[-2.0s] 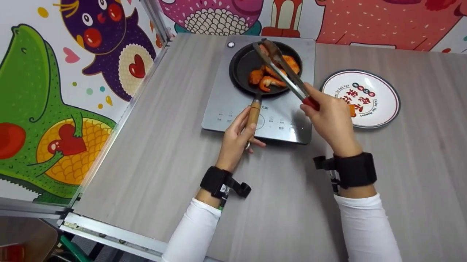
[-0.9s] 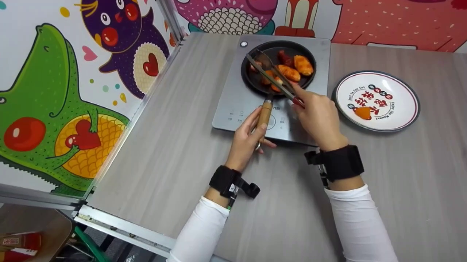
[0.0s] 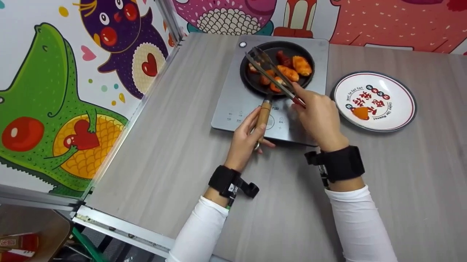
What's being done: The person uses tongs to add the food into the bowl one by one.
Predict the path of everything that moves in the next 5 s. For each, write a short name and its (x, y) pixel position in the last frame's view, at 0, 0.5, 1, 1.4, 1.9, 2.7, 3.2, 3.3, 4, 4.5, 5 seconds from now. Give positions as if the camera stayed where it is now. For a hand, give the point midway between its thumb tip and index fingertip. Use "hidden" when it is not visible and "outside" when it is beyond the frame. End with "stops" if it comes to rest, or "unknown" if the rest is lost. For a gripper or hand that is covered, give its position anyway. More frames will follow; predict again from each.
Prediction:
metal tongs with red handle: (285, 84) (296, 89) (320, 93) (356, 96) (385, 108) (406, 122) (406, 128) (406, 129) (406, 132) (406, 130) (404, 126)
right hand: (292, 97) (302, 103) (332, 107) (366, 113) (394, 124) (422, 139) (424, 147) (424, 147) (424, 149) (425, 147) (421, 144)

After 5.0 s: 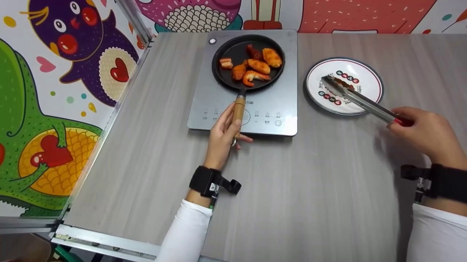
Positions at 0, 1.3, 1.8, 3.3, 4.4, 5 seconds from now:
metal tongs with red handle: (374, 108) (371, 110) (375, 113) (307, 76) (265, 66) (263, 68)
right hand: (390, 122) (389, 126) (393, 127) (315, 94) (269, 79) (267, 78)

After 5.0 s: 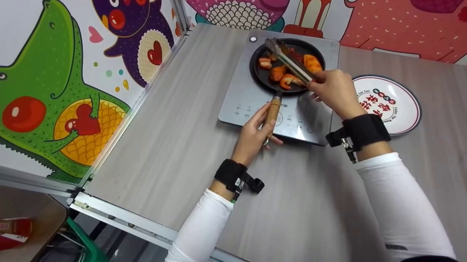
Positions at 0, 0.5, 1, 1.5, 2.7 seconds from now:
metal tongs with red handle: (303, 74) (312, 71) (332, 78) (380, 141) (387, 196)
right hand: (308, 84) (317, 80) (343, 92) (395, 156) unknown

